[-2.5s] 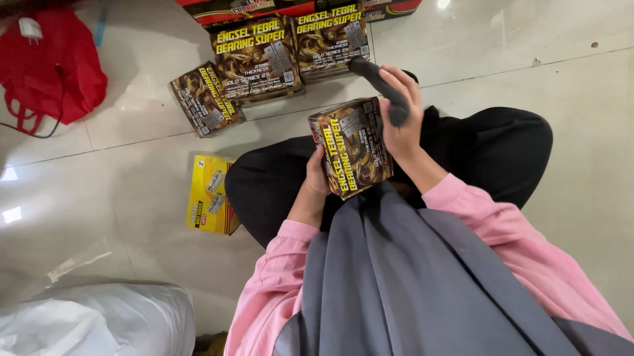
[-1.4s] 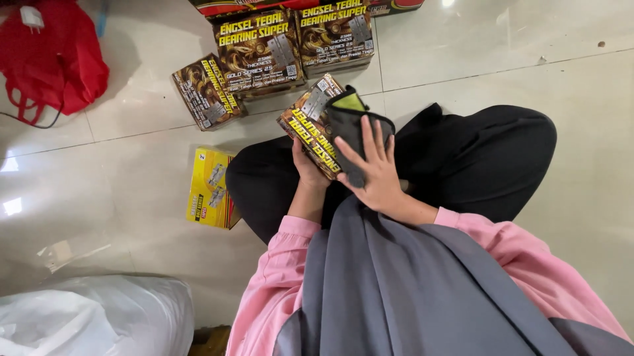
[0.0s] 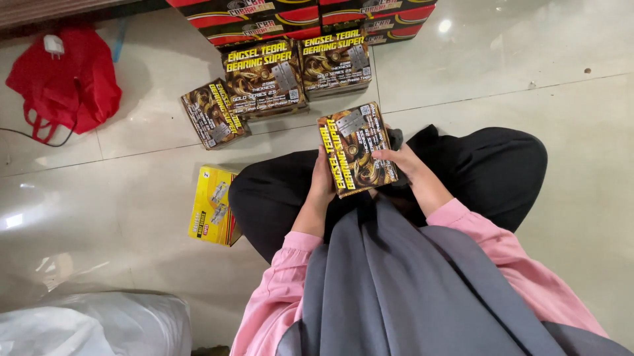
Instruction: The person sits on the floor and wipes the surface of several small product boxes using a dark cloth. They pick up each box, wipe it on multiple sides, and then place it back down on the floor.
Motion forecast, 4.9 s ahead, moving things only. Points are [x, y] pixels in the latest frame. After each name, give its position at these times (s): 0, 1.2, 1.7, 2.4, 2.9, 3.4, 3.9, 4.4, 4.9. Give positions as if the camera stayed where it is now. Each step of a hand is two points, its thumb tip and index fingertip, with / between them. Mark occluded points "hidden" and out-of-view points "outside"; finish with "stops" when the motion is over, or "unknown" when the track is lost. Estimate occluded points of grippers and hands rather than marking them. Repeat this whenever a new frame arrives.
brown and gold hinge box: [357, 148] [340, 148] [326, 152] [335, 148] [352, 168] [343, 153] [334, 149] [340, 150] [358, 165]
dark gray cloth: [395, 148] [362, 169] [322, 129] [347, 163] [363, 133] [356, 148] [346, 130] [356, 141] [375, 121]
left hand: [322, 136]/[347, 138] [330, 143]/[344, 146] [327, 146]/[344, 145] [331, 147]/[353, 142] [337, 150]/[357, 146] [328, 143]/[353, 141] [314, 139]/[346, 139] [329, 142]/[352, 142] [348, 155]/[348, 151]
right hand: [352, 154]/[365, 123] [357, 219]/[347, 187] [310, 155]/[300, 128] [356, 186]/[338, 175] [368, 156]/[350, 132] [361, 186]/[343, 163] [341, 145]/[331, 117] [347, 168]/[345, 131] [341, 115]/[361, 119]

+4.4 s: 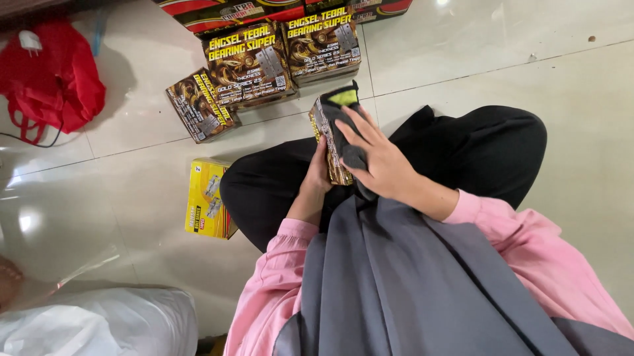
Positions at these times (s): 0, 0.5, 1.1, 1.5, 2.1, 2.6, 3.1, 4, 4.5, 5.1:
brown and gold hinge box: [334, 138] [353, 153] [375, 126] [347, 135] [343, 154] [326, 133] [336, 153] [377, 172] [372, 145] [347, 139]
dark gray cloth: [347, 131] [367, 108] [431, 125] [394, 130] [360, 137] [358, 171] [356, 135] [405, 151] [418, 148] [378, 132]
left hand: [322, 131]/[346, 130] [342, 144]/[343, 138] [327, 144]/[330, 116] [337, 126]/[327, 121] [332, 132]/[342, 132] [302, 132]/[333, 124] [319, 128]/[328, 126] [376, 166]/[364, 142] [353, 138]/[335, 119] [345, 137]/[337, 133]
right hand: [339, 159]/[334, 120] [330, 104]/[353, 106] [408, 111]/[406, 95] [371, 143]/[387, 112] [353, 160]/[339, 133] [355, 208]/[341, 183] [347, 162]/[338, 123] [378, 173]/[370, 133] [387, 157]/[400, 115] [362, 147]/[367, 104]

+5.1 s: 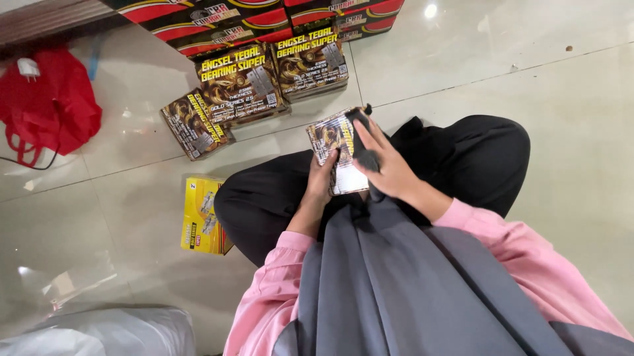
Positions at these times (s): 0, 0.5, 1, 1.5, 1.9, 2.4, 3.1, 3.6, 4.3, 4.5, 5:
brown and gold hinge box: [338, 150] [360, 178] [364, 185] [351, 166] [344, 171] [331, 169] [321, 153] [324, 159] [322, 158] [324, 158] [317, 155]
dark gray cloth: [365, 143] [369, 131] [355, 130] [379, 132] [363, 152] [347, 130] [387, 165] [337, 133] [350, 152] [347, 164] [354, 171]
left hand: [335, 149]/[328, 144] [354, 168]/[348, 153] [351, 174]/[352, 155] [332, 151]/[338, 140] [322, 149]/[324, 137] [300, 155]/[333, 151] [282, 155]/[310, 135] [288, 158]/[317, 140] [289, 152]/[320, 136] [292, 153]/[316, 139] [286, 155]/[310, 135]
right hand: [349, 159]/[353, 117] [344, 133]/[323, 133] [326, 127]/[321, 133] [374, 114]/[350, 106] [349, 151]/[347, 120] [330, 112]/[324, 108] [378, 159]/[373, 136] [308, 141]/[309, 103] [340, 155]/[345, 121] [326, 194]/[321, 158] [337, 201]/[335, 165]

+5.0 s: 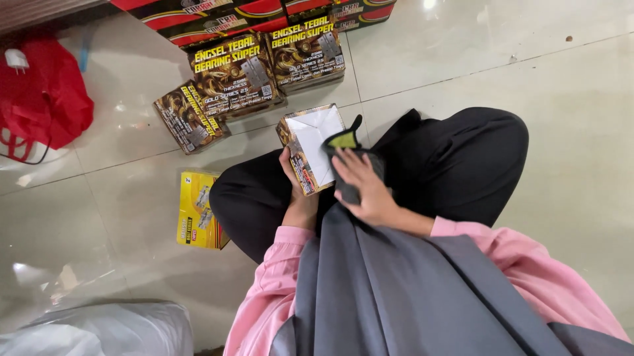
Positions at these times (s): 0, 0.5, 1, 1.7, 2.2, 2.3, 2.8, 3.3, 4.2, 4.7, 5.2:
brown and gold hinge box: [315, 148] [306, 140] [308, 142] [314, 53] [302, 39] stops
dark gray cloth: [352, 163] [336, 154] [346, 179] [369, 94] [361, 81] [361, 83] [348, 83] [345, 88] [281, 145] [236, 149] [237, 150]
brown and gold hinge box: [189, 117] [189, 117] [189, 117] [189, 117] [189, 117] [189, 117] [189, 117] [189, 117] [196, 115] [198, 119] [198, 129]
left hand: [283, 148]/[308, 127] [276, 142]/[301, 119] [283, 138]/[303, 120] [324, 109]/[278, 81] [301, 84]/[267, 48] [302, 86]/[267, 49] [300, 83]/[262, 43] [299, 85]/[263, 52] [177, 127]/[169, 141] [161, 128]/[182, 140] [182, 132]/[187, 148]
right hand: [335, 194]/[332, 157] [327, 152]/[319, 127] [333, 189]/[337, 148] [337, 64]/[345, 69] [338, 79]/[346, 40] [343, 91]/[345, 35] [331, 75]/[341, 38] [330, 80]/[341, 47] [265, 145]/[258, 128] [222, 151]/[222, 124] [228, 155]/[222, 135]

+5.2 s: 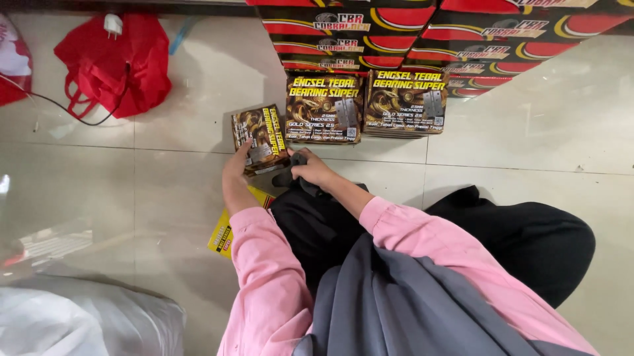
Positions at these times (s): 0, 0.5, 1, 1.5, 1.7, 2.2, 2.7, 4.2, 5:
dark gray cloth: [298, 174] [349, 208] [484, 253] [510, 243] [457, 222] [445, 202] [442, 237] [449, 248] [448, 209]
brown and gold hinge box: [261, 138] [285, 158] [412, 195] [416, 203] [410, 200] [410, 217] [422, 212] [422, 216] [416, 212]
left hand: [250, 140]/[244, 153] [286, 181]/[263, 173] [410, 197]/[387, 162] [404, 194]/[399, 173] [398, 188]/[403, 173] [388, 183]/[414, 184] [403, 190]/[431, 198] [401, 185]/[427, 194] [400, 180]/[421, 185]
right hand: [290, 177]/[286, 154] [316, 189]/[321, 159] [453, 231]/[452, 204] [497, 234]/[520, 195] [417, 263]/[440, 200] [411, 203]/[428, 167] [408, 268]/[415, 224] [429, 287]/[426, 248] [422, 217]/[436, 183]

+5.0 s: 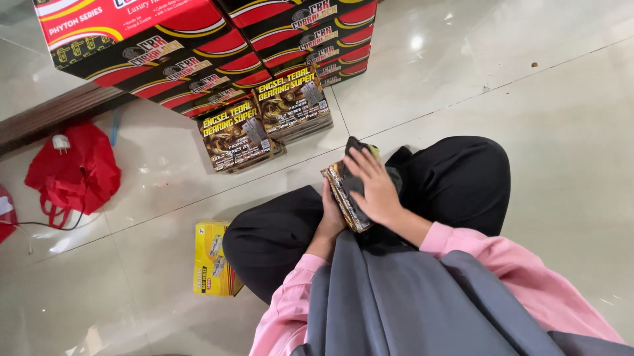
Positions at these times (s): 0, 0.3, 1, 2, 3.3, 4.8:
dark gray cloth: [367, 173] [359, 164] [346, 211] [365, 185] [385, 196] [342, 169]
brown and gold hinge box: [355, 188] [355, 188] [342, 172] [327, 173] [327, 177] [318, 172]
left hand: [322, 167]/[350, 163] [318, 167]/[347, 163] [305, 177]/[330, 163] [288, 178]/[308, 158] [290, 189]/[306, 165] [302, 177]/[310, 165]
right hand: [352, 189]/[343, 157] [337, 167]/[338, 139] [333, 241]/[325, 205] [361, 172]/[360, 151] [366, 173]/[363, 178] [331, 172]/[320, 136]

